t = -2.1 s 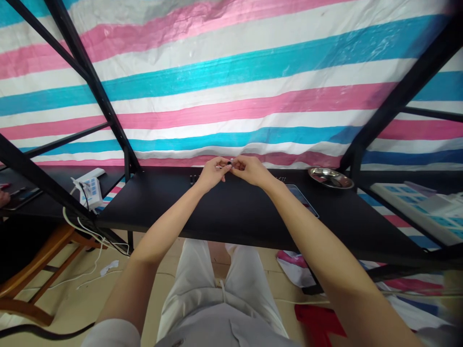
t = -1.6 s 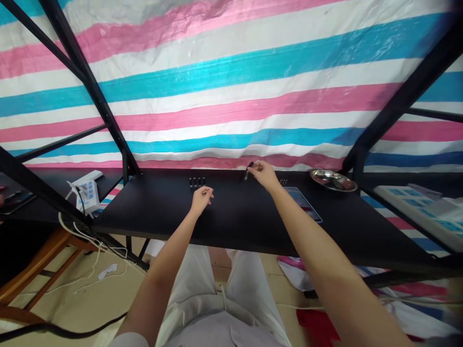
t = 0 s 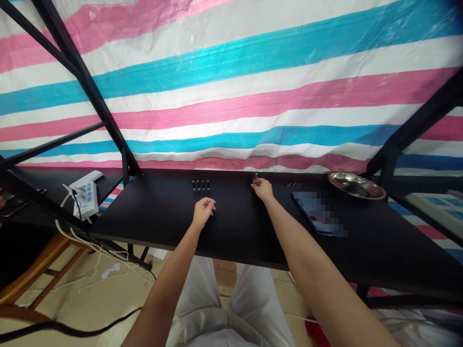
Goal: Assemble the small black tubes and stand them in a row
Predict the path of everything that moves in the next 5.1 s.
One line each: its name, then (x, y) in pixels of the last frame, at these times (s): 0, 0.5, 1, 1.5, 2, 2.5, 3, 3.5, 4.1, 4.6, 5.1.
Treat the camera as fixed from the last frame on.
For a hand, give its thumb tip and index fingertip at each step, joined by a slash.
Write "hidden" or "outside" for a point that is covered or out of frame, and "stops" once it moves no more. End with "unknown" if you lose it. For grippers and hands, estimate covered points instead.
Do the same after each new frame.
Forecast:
small black tube with gray end: (208, 185) (208, 185) (208, 185) (220, 183) (236, 179) (241, 180) (242, 180) (237, 183) (237, 184) (255, 184) (256, 183)
left hand: (214, 201)/(215, 204) (214, 201)/(215, 204) (213, 193)/(209, 182) (211, 189)/(212, 182) (232, 176)/(234, 177) (241, 181)/(236, 177) (233, 179)/(230, 181) (238, 183)/(231, 182) (235, 187)/(236, 185) (224, 193)/(224, 192) (218, 198)/(220, 199)
right hand: (252, 185)/(253, 185) (254, 186)/(255, 184) (259, 185)/(260, 183) (253, 186)/(254, 182) (251, 179)/(246, 180) (257, 175)/(252, 177) (256, 176)/(252, 179) (241, 181)/(240, 182) (234, 192)/(235, 191) (249, 189)/(252, 192) (250, 188)/(250, 188)

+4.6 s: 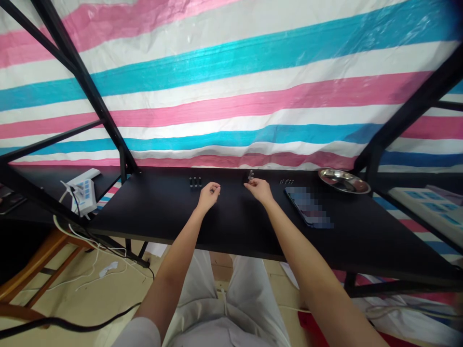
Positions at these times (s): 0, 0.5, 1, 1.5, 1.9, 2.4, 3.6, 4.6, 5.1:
small black tube with gray end: (200, 182) (200, 182) (200, 182) (209, 182) (216, 181) (226, 181) (231, 177) (251, 185) (251, 185)
left hand: (220, 188)/(220, 187) (215, 193)/(216, 194) (214, 195)/(216, 195) (208, 188)/(198, 175) (205, 185)/(202, 177) (219, 179)/(221, 178) (231, 177)/(228, 179) (249, 188)/(247, 187) (248, 188)/(244, 186)
right hand: (244, 184)/(247, 187) (245, 184)/(246, 184) (250, 185)/(251, 185) (249, 186)/(249, 186) (234, 191)/(232, 190) (236, 179)/(233, 182) (238, 180)/(236, 179) (254, 188)/(254, 189) (252, 188)/(253, 188)

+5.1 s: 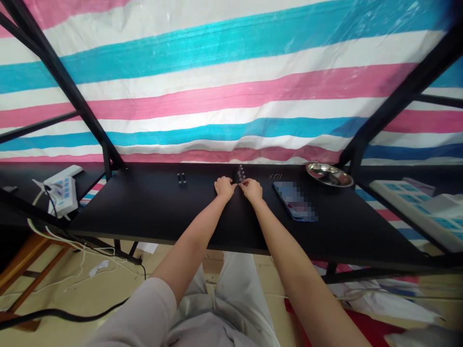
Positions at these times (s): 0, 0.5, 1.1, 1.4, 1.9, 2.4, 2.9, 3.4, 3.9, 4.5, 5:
small black tube with gray end: (184, 178) (191, 177) (202, 175) (209, 174) (213, 175) (214, 175) (222, 178) (224, 180) (230, 192) (240, 186) (239, 186)
left hand: (237, 184)/(233, 182) (190, 178)/(182, 167) (190, 178)/(191, 177) (209, 172)/(207, 172) (214, 177)/(212, 174) (210, 175)/(209, 174) (217, 176)/(216, 177) (212, 178)/(211, 178) (222, 186)/(220, 186) (236, 187)/(234, 187) (236, 187)/(233, 186)
right hand: (240, 184)/(241, 184) (238, 182)/(239, 179) (216, 185)/(216, 184) (221, 171)/(219, 171) (220, 168)/(221, 169) (221, 170)/(223, 170) (233, 173)/(231, 171) (238, 176)/(233, 174) (235, 196)/(234, 192) (243, 188)/(243, 188) (242, 188)/(242, 189)

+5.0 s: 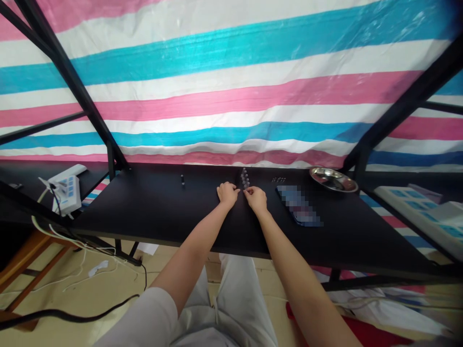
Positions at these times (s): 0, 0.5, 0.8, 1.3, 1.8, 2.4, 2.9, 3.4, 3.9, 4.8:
small black tube with gray end: (182, 180) (182, 180) (181, 180) (189, 186) (211, 185) (232, 182) (216, 187) (217, 186) (223, 188) (244, 193)
right hand: (245, 191)/(245, 191) (247, 190)/(246, 188) (234, 190)/(232, 190) (223, 191)/(221, 190) (218, 184)/(218, 184) (240, 180)/(238, 181) (220, 188)/(221, 187) (218, 191)/(218, 191) (219, 192)/(220, 194) (247, 195)/(248, 195)

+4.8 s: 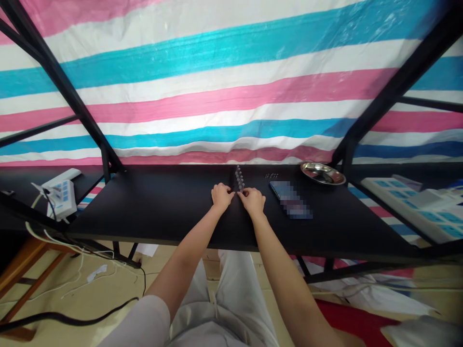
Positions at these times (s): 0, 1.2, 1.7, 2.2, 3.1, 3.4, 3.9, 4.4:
small black tube with gray end: (238, 190) (240, 192) (215, 189) (213, 189) (214, 192) (214, 193) (213, 192) (176, 184)
left hand: (234, 193)/(231, 191) (210, 187)/(208, 188) (208, 188)/(207, 188) (205, 187)/(205, 188) (212, 192)/(211, 191) (213, 193)/(213, 192) (214, 193)/(212, 196) (179, 188)/(178, 189)
right hand: (241, 192)/(242, 192) (239, 192)/(240, 194) (220, 192)/(220, 193) (220, 194)/(220, 195) (218, 195)/(218, 197) (218, 194)/(217, 195) (216, 195)/(214, 191) (234, 189)/(232, 185)

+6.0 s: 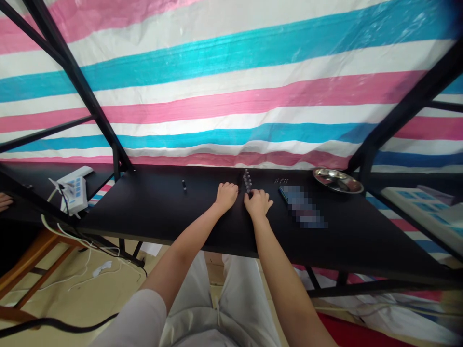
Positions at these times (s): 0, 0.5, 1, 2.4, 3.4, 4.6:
small black tube with gray end: (248, 188) (249, 190) (230, 188) (220, 191) (220, 194) (202, 182)
left hand: (238, 191)/(237, 193) (227, 191)/(227, 192) (211, 192)/(211, 193) (214, 194)/(217, 186) (217, 195)/(219, 194) (202, 182)/(203, 181)
right hand: (248, 194)/(250, 192) (248, 193)/(249, 192) (232, 192)/(232, 193) (227, 195)/(227, 197) (227, 195)/(226, 198) (223, 197)/(222, 193)

